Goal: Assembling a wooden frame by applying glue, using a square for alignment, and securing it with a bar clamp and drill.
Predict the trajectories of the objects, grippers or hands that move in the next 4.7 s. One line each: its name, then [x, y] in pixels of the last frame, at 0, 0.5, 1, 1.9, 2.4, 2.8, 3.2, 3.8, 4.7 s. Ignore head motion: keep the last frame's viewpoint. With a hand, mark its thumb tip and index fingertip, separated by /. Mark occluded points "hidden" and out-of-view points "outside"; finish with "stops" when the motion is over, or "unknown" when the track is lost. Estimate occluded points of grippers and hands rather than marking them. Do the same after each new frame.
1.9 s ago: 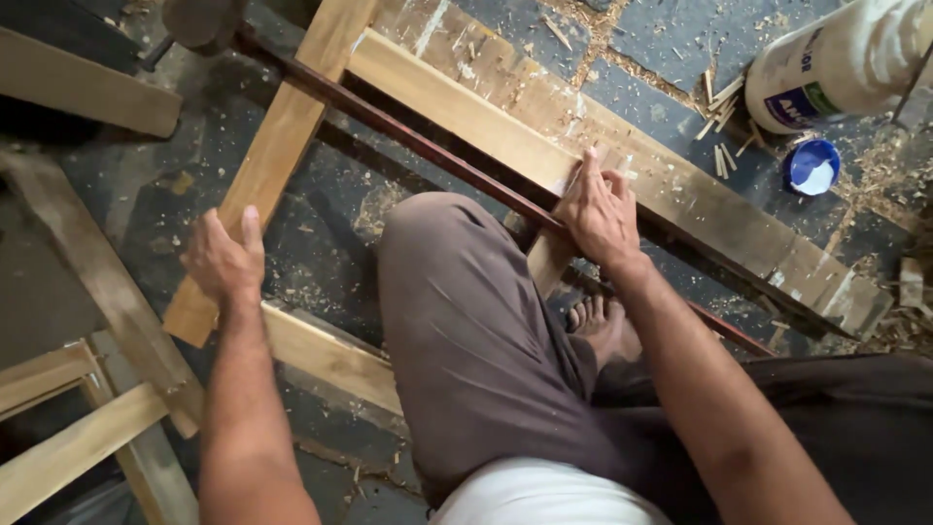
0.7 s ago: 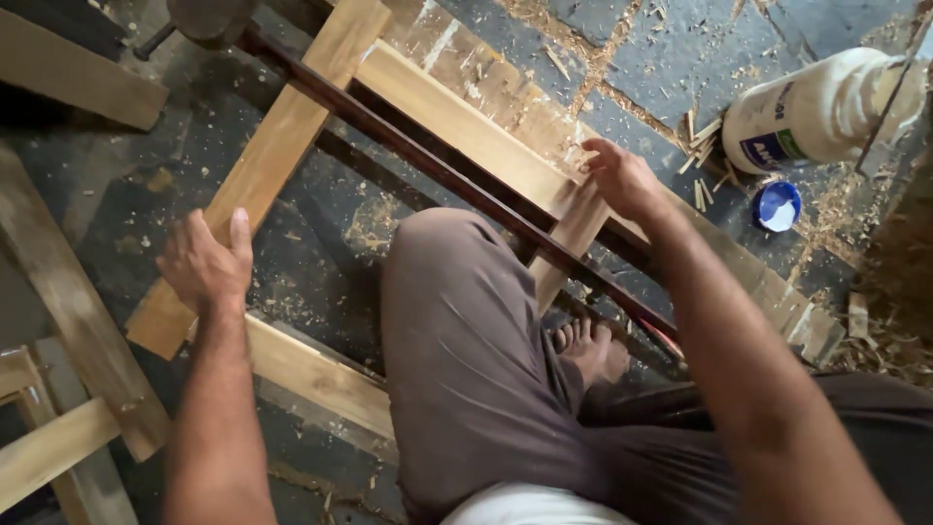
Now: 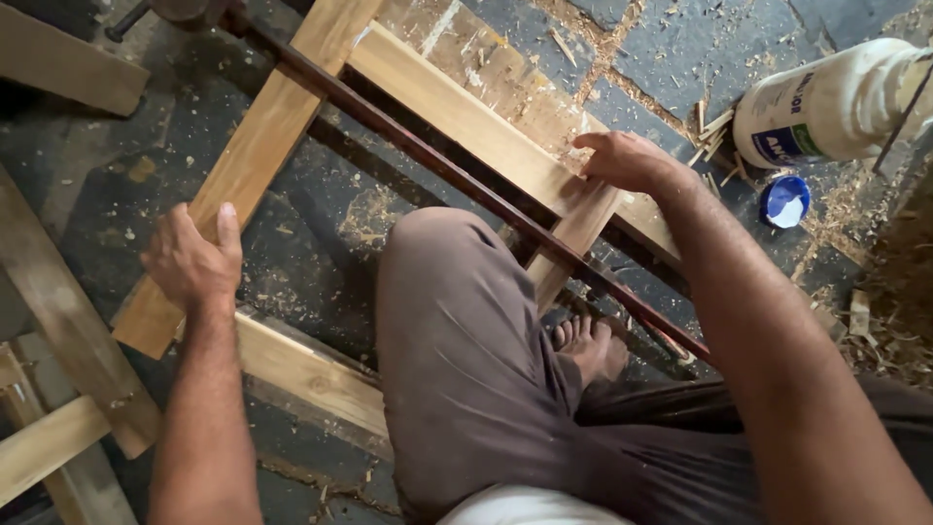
left hand: [227, 212]/[186, 212] [225, 209]/[187, 212] [182, 191]/[186, 230] [187, 218]/[203, 242] [191, 220]/[208, 247] [190, 219]/[209, 246] [191, 216]/[211, 245] [200, 208]/[220, 239] [187, 188]/[204, 222]
right hand: [584, 173]/[574, 143] [593, 162]/[580, 143] [589, 168]/[570, 153] [361, 40]/[354, 31] [362, 115]/[331, 57] [353, 90]/[340, 36] [395, 67]/[381, 39] [335, 93]/[349, 90] [552, 121]/[524, 78]

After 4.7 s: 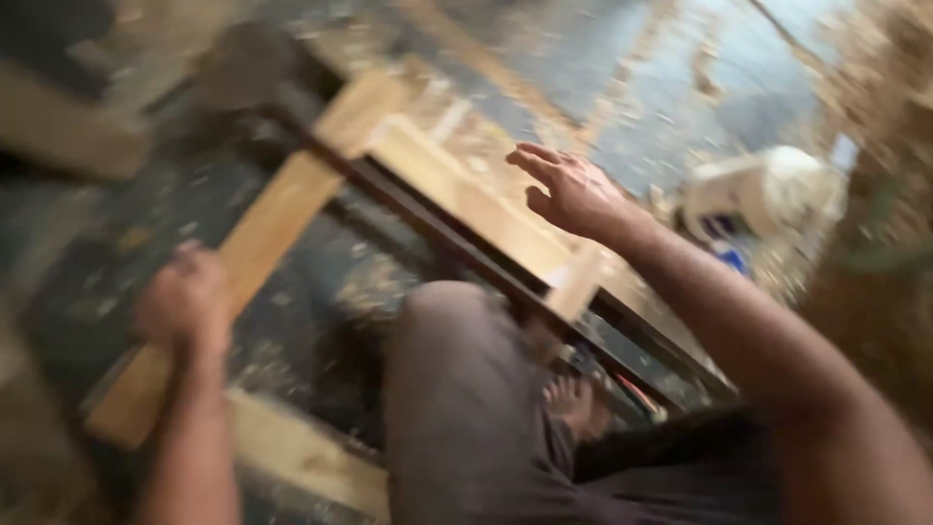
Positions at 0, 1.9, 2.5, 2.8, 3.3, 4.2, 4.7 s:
red-handled claw hammer: [631, 391] [631, 391] [602, 358] [613, 368] [672, 356] [649, 281] [650, 277]
right hand: [538, 195]/[515, 161] [813, 282]/[812, 276] [621, 359]/[619, 352] [606, 361]/[604, 356] [650, 349]/[654, 331] [692, 258]/[680, 254] [674, 288]/[666, 280]

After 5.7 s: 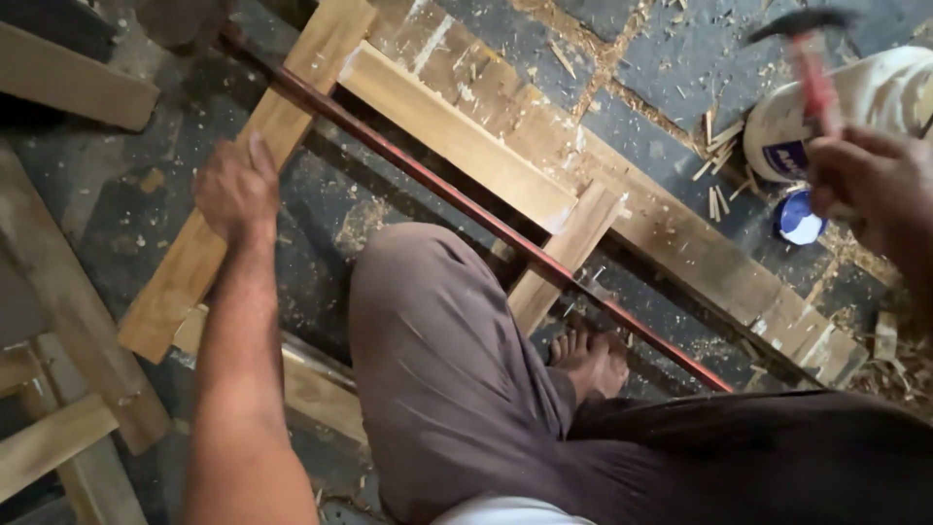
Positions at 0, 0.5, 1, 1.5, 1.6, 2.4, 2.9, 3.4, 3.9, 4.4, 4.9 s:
red-handled claw hammer: [816, 90] [630, 133] [427, 110] [392, 91] [393, 76] [424, 88] [673, 197] [676, 278] [700, 353] [674, 311] [674, 311]
left hand: [257, 137]/[237, 158] [262, 147]/[247, 164] [254, 160]/[236, 174] [256, 163]/[240, 181] [255, 164]/[239, 182] [260, 162]/[246, 181] [260, 149]/[241, 162] [260, 162]/[205, 142] [351, 198]/[313, 164] unknown
right hand: [791, 172]/[780, 175] [657, 204]/[669, 176] [455, 145]/[444, 112] [416, 133]/[408, 96] [416, 124]/[412, 86] [441, 118]/[439, 81] [709, 220]/[714, 201] [720, 320]/[725, 293] [776, 356]/[761, 361] [817, 521]/[808, 506] [744, 510]/[795, 507]

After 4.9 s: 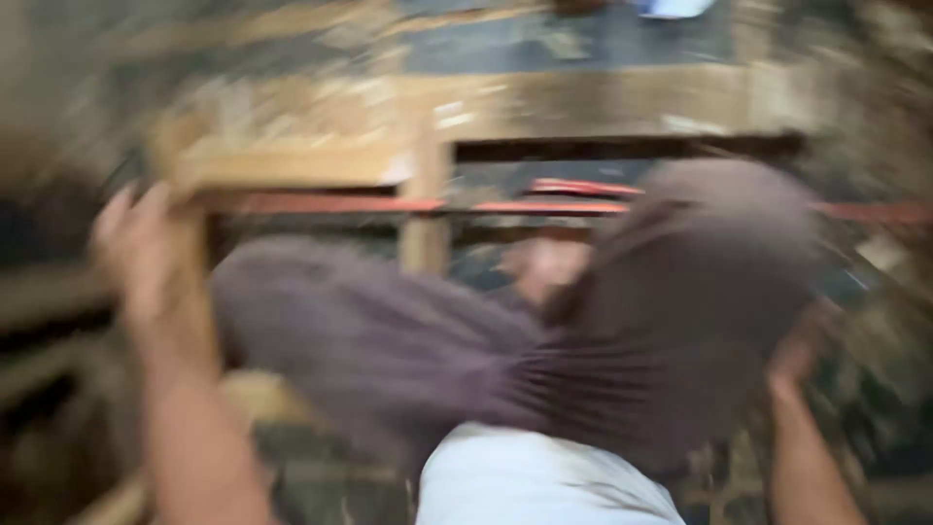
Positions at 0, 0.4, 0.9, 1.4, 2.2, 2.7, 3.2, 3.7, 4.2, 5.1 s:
teal corded electric drill: hidden hidden hidden hidden [408, 100] [407, 93] [438, 95] [462, 83] [361, 128] [463, 105]
left hand: [155, 195]/[132, 186] [148, 157]/[111, 128] [229, 150]/[229, 94] [370, 76]/[278, 16] [332, 75]/[362, 85] [330, 69]/[360, 78] [352, 77]/[364, 75] [372, 61]/[403, 73] [331, 99]/[338, 107] [89, 223]/[75, 217]
right hand: [740, 319]/[795, 287] [769, 292]/[796, 246] unknown

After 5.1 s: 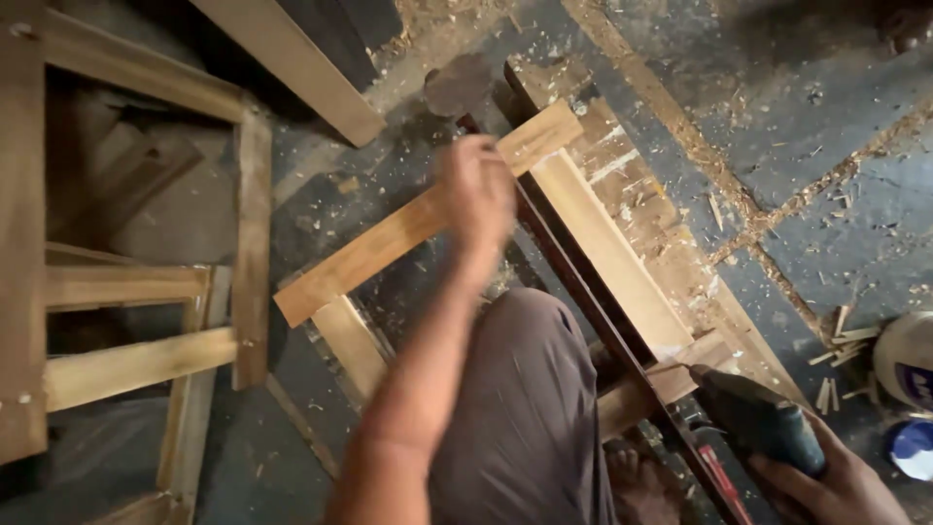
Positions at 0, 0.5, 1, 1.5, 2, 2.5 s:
teal corded electric drill: [761, 419] [777, 430] [766, 426] [763, 420] [760, 423] [795, 457]
left hand: [491, 165]/[488, 148] [423, 172]/[416, 200] [420, 170]/[414, 200] [416, 167]/[408, 193] [419, 165]/[411, 182] [836, 430]/[817, 391]
right hand: [763, 471]/[787, 414] [786, 472]/[803, 422] [771, 468]/[784, 408] [766, 471]/[787, 408] [758, 472]/[773, 408] [770, 490]/[787, 444]

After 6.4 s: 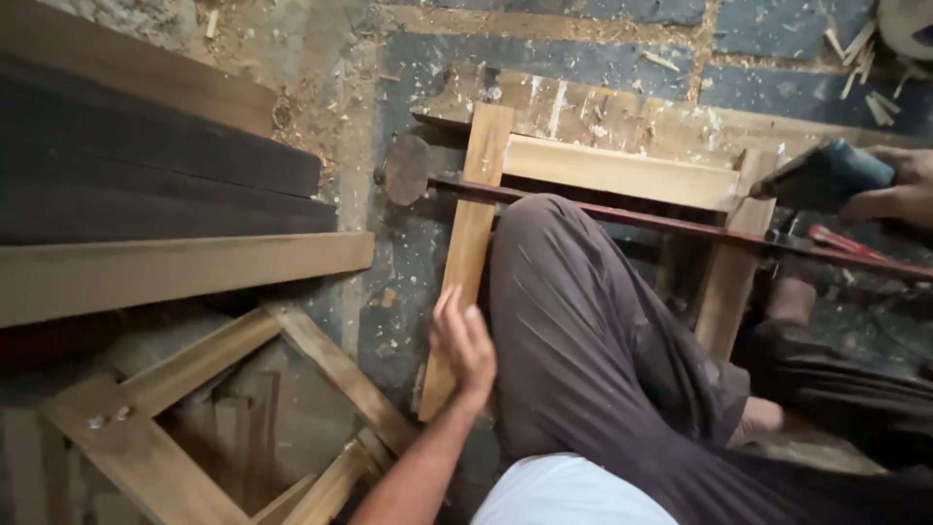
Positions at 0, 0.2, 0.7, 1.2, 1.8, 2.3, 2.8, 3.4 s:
teal corded electric drill: [819, 176] [820, 189] [830, 244] [862, 264] [816, 240] [797, 230] stops
left hand: [470, 308]/[458, 288] [598, 263]/[608, 255] [884, 256]/[869, 193] [570, 210]/[560, 151] [883, 216]/[860, 217] [876, 221]/[862, 211] [869, 217]/[855, 211] [831, 201]/[818, 208]
right hand: [845, 219]/[847, 177] [836, 234]/[843, 185] [831, 287]/[839, 284] [877, 308]/[878, 271] [828, 284]/[831, 277] [822, 291]/[833, 281] [817, 293]/[833, 282] [827, 293]/[845, 275]

